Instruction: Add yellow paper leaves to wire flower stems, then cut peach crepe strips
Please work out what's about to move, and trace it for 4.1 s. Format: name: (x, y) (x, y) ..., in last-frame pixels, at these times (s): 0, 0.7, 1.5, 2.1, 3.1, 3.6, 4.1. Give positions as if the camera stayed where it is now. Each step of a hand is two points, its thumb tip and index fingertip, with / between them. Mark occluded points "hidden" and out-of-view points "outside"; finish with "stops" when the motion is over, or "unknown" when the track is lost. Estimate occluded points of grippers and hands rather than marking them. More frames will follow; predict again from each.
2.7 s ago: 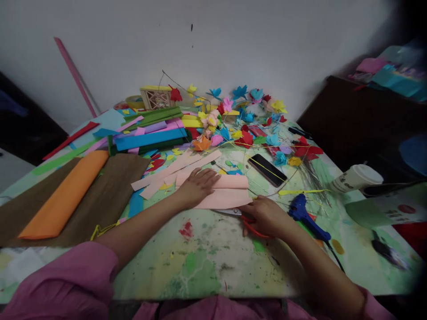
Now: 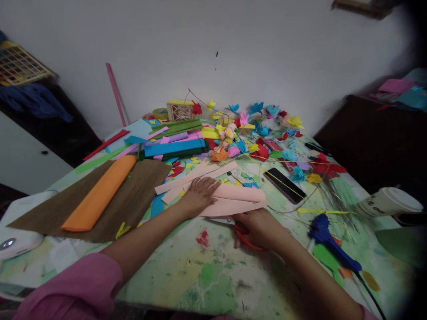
red and yellow handled scissors: (236, 225) (230, 224) (224, 222) (219, 221) (233, 243) (236, 245) (239, 239)
peach crepe paper roll: (231, 197) (230, 198) (226, 196) (227, 196) (231, 200) (234, 166) (219, 138)
left hand: (214, 199)/(219, 184) (215, 198)/(219, 183) (212, 195)/(216, 177) (212, 198)/(218, 178) (212, 197)/(216, 182) (198, 172)/(205, 164) (194, 150)/(194, 135)
right hand: (236, 237)/(228, 216) (233, 230)/(225, 218) (229, 227)/(221, 217) (224, 227)/(216, 218) (241, 250)/(230, 239) (241, 254)/(229, 234) (245, 252)/(236, 232)

